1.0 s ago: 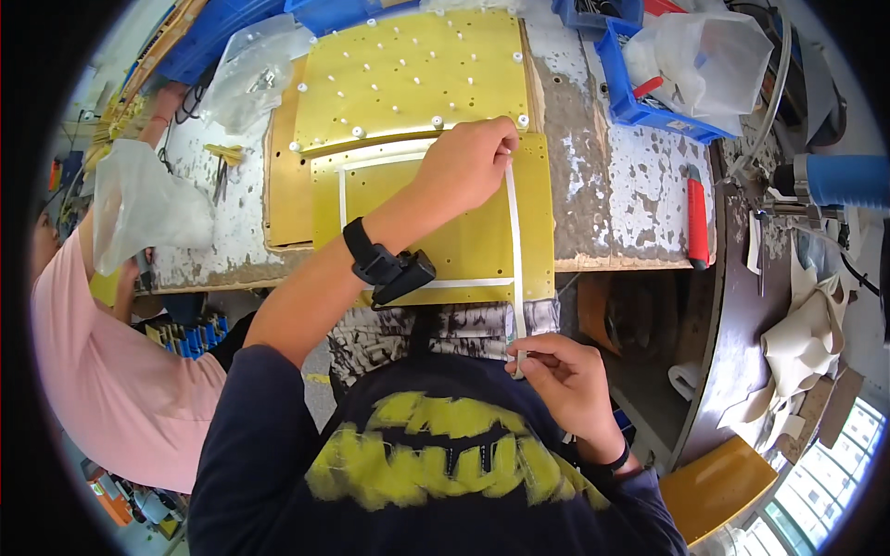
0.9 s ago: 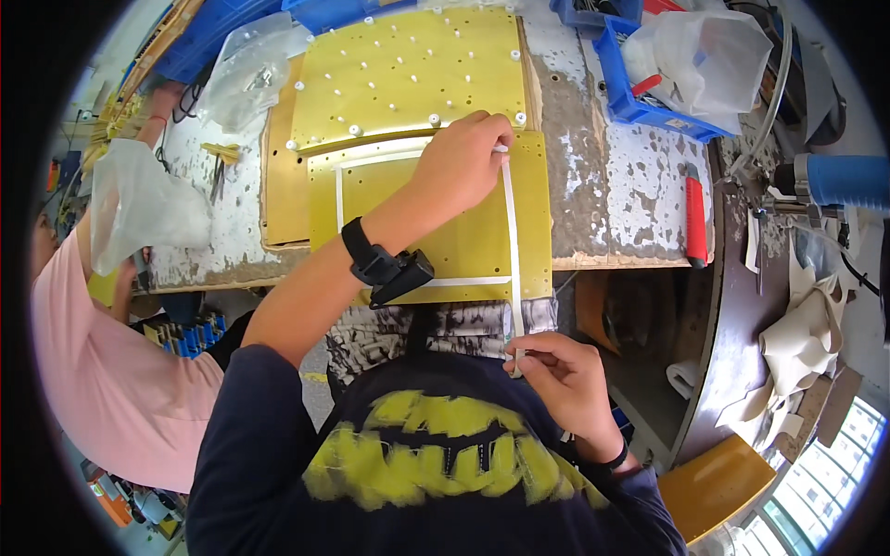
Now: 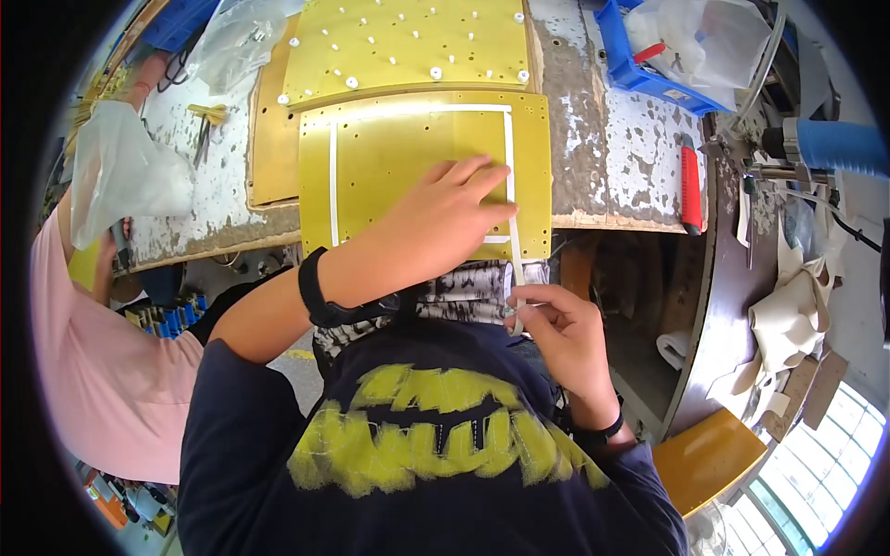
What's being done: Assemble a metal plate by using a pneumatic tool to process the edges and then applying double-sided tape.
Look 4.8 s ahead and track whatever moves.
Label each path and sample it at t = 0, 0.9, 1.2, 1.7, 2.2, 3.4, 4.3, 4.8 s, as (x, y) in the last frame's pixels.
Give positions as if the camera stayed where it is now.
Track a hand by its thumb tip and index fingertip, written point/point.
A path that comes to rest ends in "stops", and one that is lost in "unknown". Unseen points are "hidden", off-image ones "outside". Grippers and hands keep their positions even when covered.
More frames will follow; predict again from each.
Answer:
roll of white double-sided tape: (519, 314) (533, 281) (557, 273) (557, 272) (535, 299) (564, 259) (559, 274) (559, 263)
left hand: (481, 227)/(508, 212) (490, 248)/(516, 219) (491, 246)/(517, 215) (495, 247)/(519, 216) (492, 253)/(520, 223) (498, 250)/(522, 221) (517, 214)/(532, 169) (519, 214)/(530, 171)
right hand: (523, 311)/(512, 296) (526, 283)/(520, 272) (517, 311)/(518, 316) (556, 278)/(552, 259) (546, 262)/(538, 290) (524, 271)/(542, 282) (524, 276)/(544, 294) (521, 291)/(526, 297)

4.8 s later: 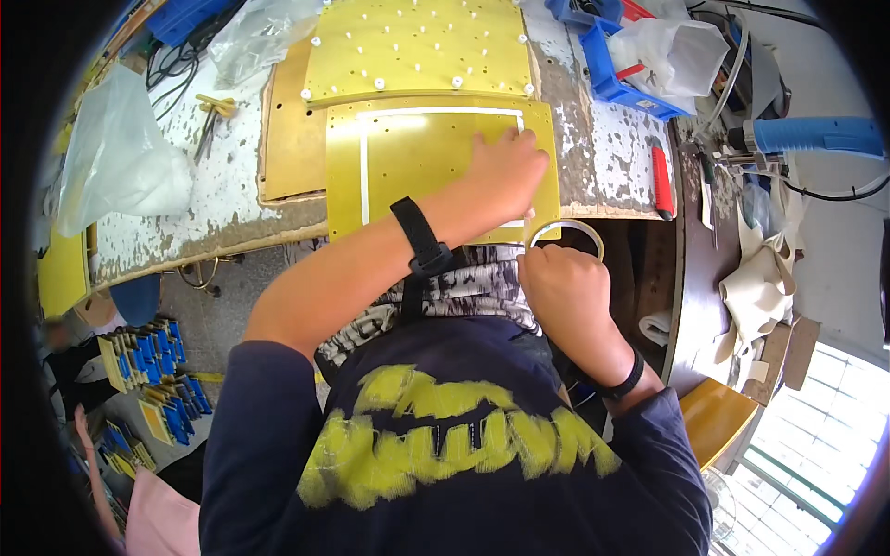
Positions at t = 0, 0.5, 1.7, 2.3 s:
roll of white double-sided tape: (566, 246) (608, 202) (598, 142) (584, 136)
left hand: (522, 210)/(530, 171) (536, 184)/(536, 153) (414, 175)/(406, 157) (352, 166)/(339, 115)
right hand: (536, 273)/(542, 277) (605, 220)/(607, 219) (590, 173)/(589, 169) (748, 249)/(763, 250)

